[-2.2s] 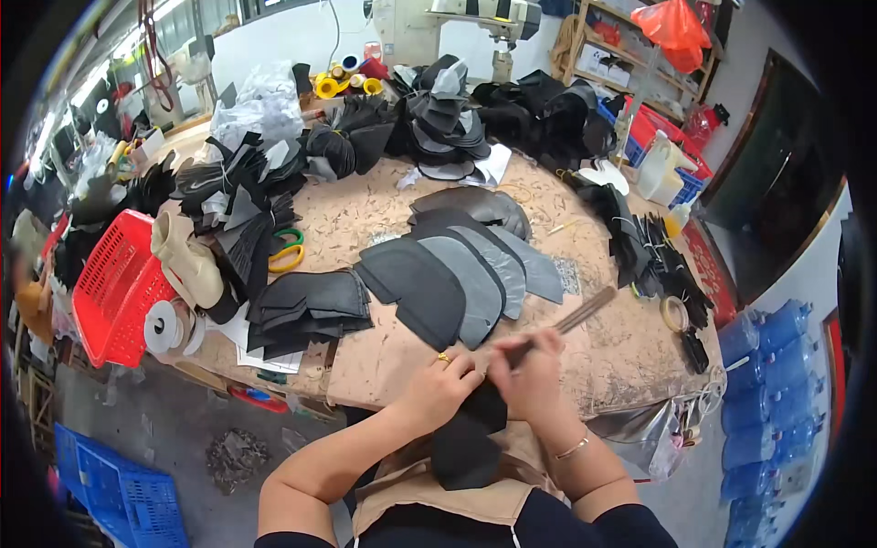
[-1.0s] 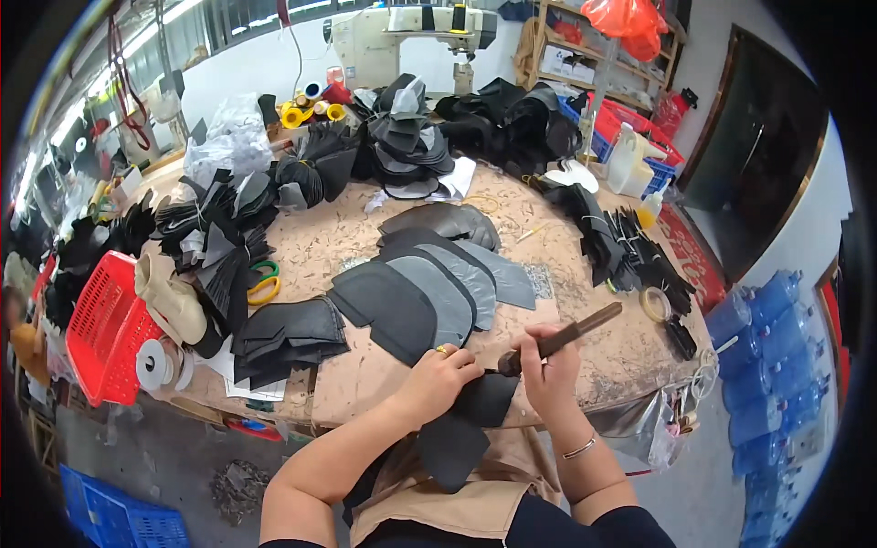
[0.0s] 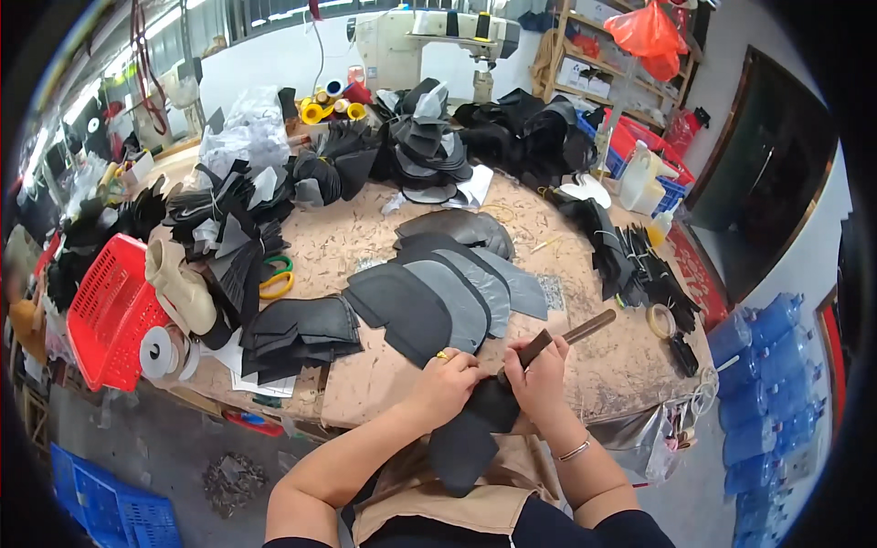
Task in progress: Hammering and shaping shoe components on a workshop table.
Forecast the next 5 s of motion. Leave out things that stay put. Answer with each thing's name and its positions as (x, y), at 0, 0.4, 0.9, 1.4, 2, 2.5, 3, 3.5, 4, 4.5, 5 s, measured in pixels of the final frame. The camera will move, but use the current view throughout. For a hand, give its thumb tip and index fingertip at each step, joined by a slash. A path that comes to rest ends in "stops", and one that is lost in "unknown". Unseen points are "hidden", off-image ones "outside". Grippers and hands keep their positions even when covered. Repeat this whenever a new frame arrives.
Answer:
shoemaker's hammer: (551, 342) (545, 342) (541, 343) (536, 340) (557, 345) (577, 424) (581, 339) (562, 341) (544, 330) (545, 327) (556, 327)
black leather shoe piece: (471, 432) (470, 435) (469, 436) (468, 436) (471, 430) (478, 443) (470, 410) stops
pinkish work board: (440, 358) (440, 358) (440, 358) (440, 358) (440, 358) (448, 365) (446, 328) stops
left hand: (469, 387)/(485, 372) (468, 391)/(483, 378) (465, 394)/(480, 376) (462, 395)/(476, 378) (464, 392)/(477, 377) (459, 423)/(470, 417) (478, 368)/(485, 365) (475, 376)/(484, 371) stops
right hand: (507, 351)/(513, 349) (500, 351)/(506, 351) (496, 350)/(503, 349) (491, 349)/(496, 347) (523, 354)/(524, 352) (547, 420)/(555, 412) (555, 337)/(555, 337) (510, 344)/(519, 346) (498, 341)/(508, 340) (502, 335)/(511, 334) (505, 334)/(516, 333)

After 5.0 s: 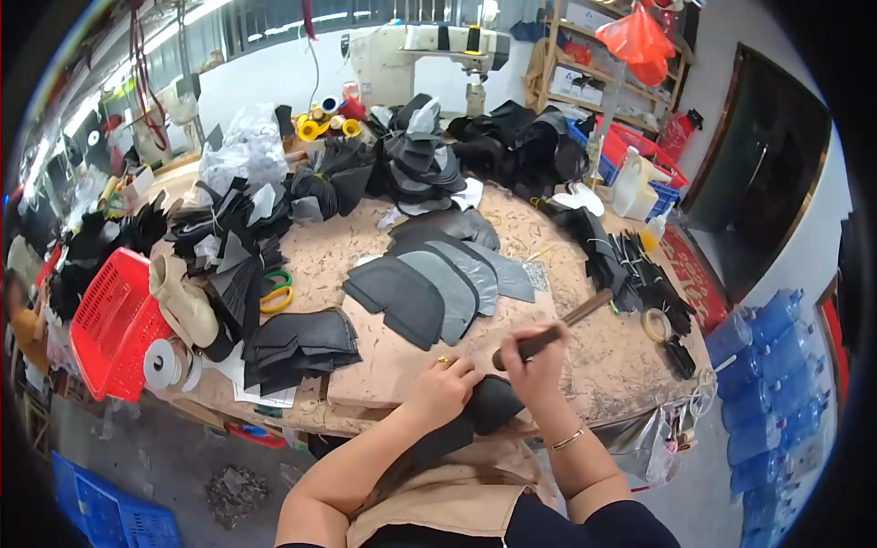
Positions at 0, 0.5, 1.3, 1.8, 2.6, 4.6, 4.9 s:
shoemaker's hammer: (551, 333) (542, 331) (557, 336) (547, 331) (571, 326) (550, 324) (538, 319)
black leather shoe piece: (469, 418) (469, 420) (484, 406) (481, 406) (497, 398) (484, 399) (482, 397)
left hand: (469, 386)/(477, 377) (466, 389)/(472, 383) (481, 384)/(493, 371) (473, 382)/(485, 373) (485, 370)/(497, 366) (470, 372)/(481, 367) (458, 375)/(471, 369)
right hand: (501, 342)/(511, 341) (493, 345)/(503, 342) (517, 341)/(528, 337) (505, 341)/(515, 340) (530, 332)/(539, 328) (501, 334)/(511, 328) (495, 333)/(504, 333)

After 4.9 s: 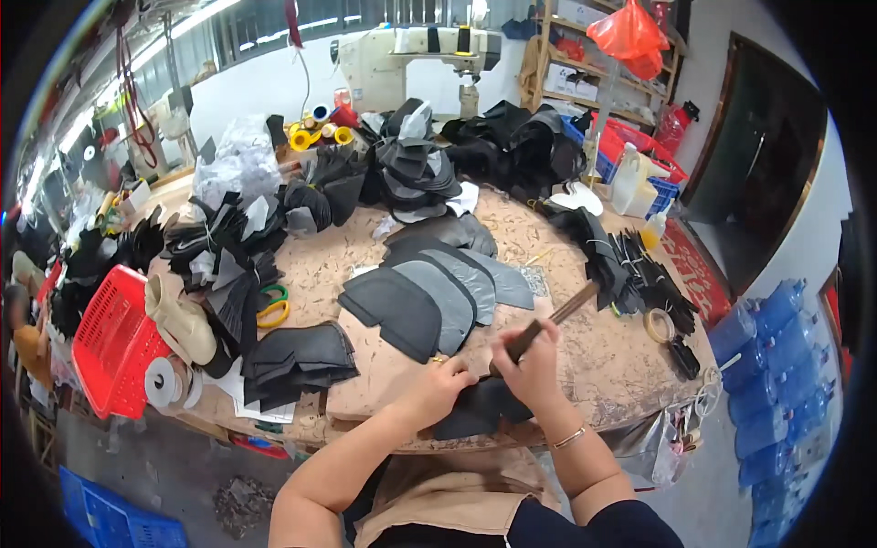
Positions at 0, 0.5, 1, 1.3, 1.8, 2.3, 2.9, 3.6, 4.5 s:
shoemaker's hammer: (537, 329) (521, 335) (518, 338) (516, 340) (511, 335) (514, 339) (504, 340) (505, 341) (491, 341)
left hand: (457, 386)/(471, 380) (458, 386)/(469, 381) (452, 391)/(463, 383) (452, 388)/(462, 377) (450, 400)/(460, 385) (449, 396)/(457, 386) (447, 401)/(453, 392) (441, 402)/(450, 391) (444, 409)/(449, 394)
right hand: (493, 344)/(502, 344) (483, 352)/(494, 349) (476, 354)/(484, 353) (472, 357)/(481, 354) (467, 355)/(476, 351) (469, 353)/(478, 350) (457, 359)/(467, 352) (459, 360)/(468, 355) (453, 366)/(459, 361)

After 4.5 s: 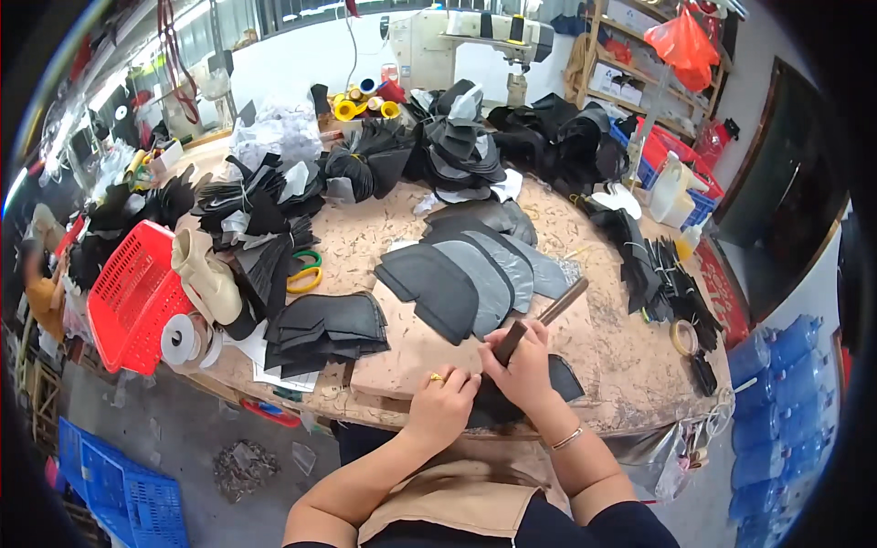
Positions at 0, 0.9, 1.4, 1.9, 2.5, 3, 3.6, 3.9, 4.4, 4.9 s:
shoemaker's hammer: (526, 329) (573, 342) (579, 340) (565, 337) (554, 341) (556, 335) (585, 339) (577, 339) (577, 339) (593, 336)
black leather shoe piece: (504, 397) (519, 417) (517, 419) (516, 419) (514, 421) (515, 421) (526, 419) stops
left hand: (468, 393)/(476, 378) (495, 383)/(504, 376) (486, 383)/(501, 374) (484, 390)/(501, 379) (487, 387)/(502, 375) (483, 385)/(496, 376) (505, 380)/(515, 375) (505, 375)/(518, 369) (498, 382)/(513, 369) (497, 381)/(510, 370)
right hand: (485, 350)/(492, 346) (536, 347)/(548, 342) (533, 342)/(541, 341) (524, 343)/(536, 335) (514, 348)/(526, 343) (511, 349)/(522, 342) (549, 343)/(561, 338) (534, 347)/(547, 337) (536, 345)/(547, 341) (541, 338)/(551, 333)

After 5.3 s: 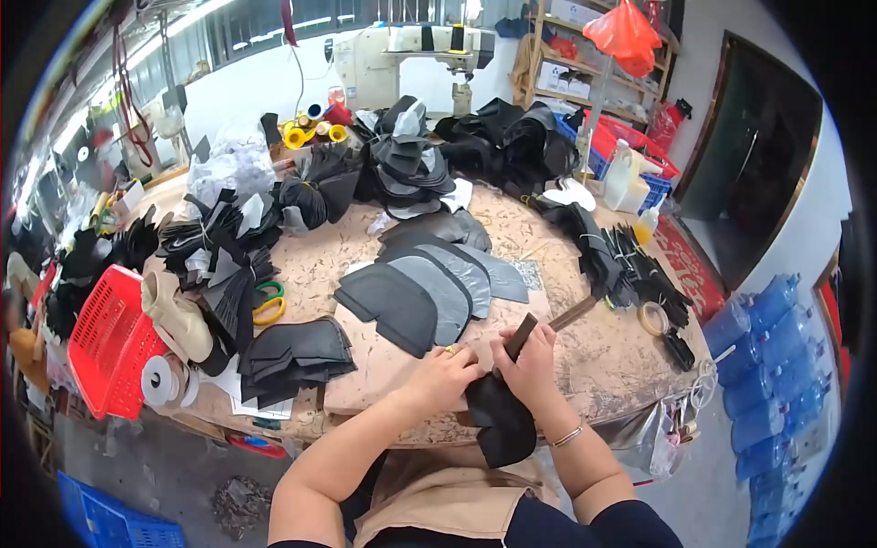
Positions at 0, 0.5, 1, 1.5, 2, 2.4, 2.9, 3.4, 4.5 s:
shoemaker's hammer: (536, 330) (542, 327) (522, 330) (524, 326) (540, 339) (523, 332) (498, 336) (555, 352) (555, 359)
black leather shoe piece: (502, 418) (499, 417) (499, 418) (503, 416) (500, 415) (498, 420) (499, 427) (418, 368) (284, 348)
black leather shoe piece: (391, 304) (391, 304) (391, 304) (391, 304) (391, 304) (391, 304) (391, 304) (391, 304) (413, 301)
left hand: (468, 389)/(479, 374) (466, 383)/(471, 374) (459, 383)/(473, 372) (462, 400)/(469, 380) (467, 411)/(470, 388) (464, 416)/(470, 393) (470, 426)/(481, 405) (377, 365)/(384, 344) (413, 290)/(421, 276)
right hand: (497, 343)/(507, 337) (497, 336)/(510, 330) (484, 345)/(493, 337) (488, 342)/(497, 335) (490, 340)/(503, 337) (474, 345)/(485, 340) (477, 346)/(486, 344) (526, 348)/(543, 338) (518, 363)/(541, 347)

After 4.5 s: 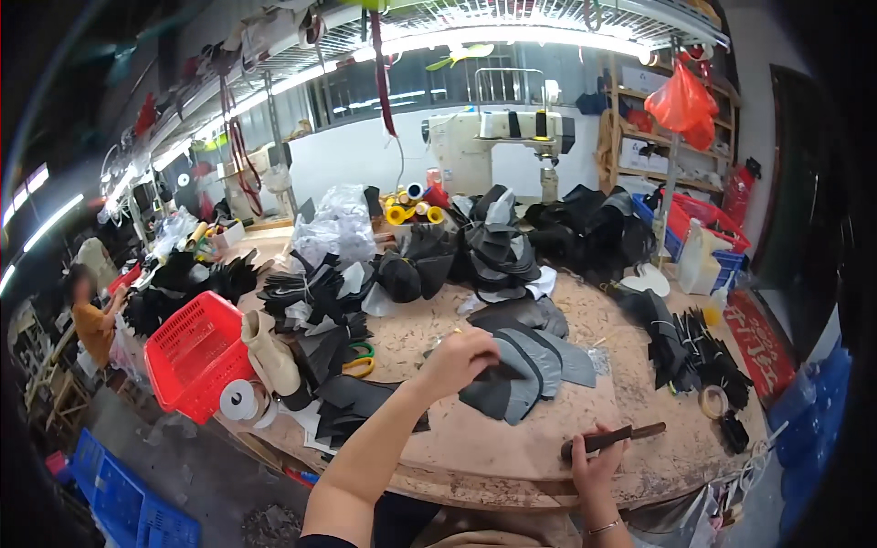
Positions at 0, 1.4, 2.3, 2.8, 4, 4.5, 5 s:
shoemaker's hammer: (610, 438) (619, 437) (609, 425) (601, 416) (606, 417) (587, 419) (583, 414)
black leather shoe piece: (486, 377) (524, 494) (506, 498) stops
left hand: (488, 367)/(496, 356) (549, 447)/(553, 438) (527, 457)/(541, 454) (528, 460)/(541, 455) (523, 457)/(535, 454) (520, 457)/(533, 453) (516, 457)/(528, 450)
right hand: (575, 440)/(598, 427) (605, 426)/(616, 419) (577, 425)/(583, 419) (570, 419)/(572, 419) (559, 422)/(567, 421) (554, 425)/(559, 419) (551, 422)/(557, 419)

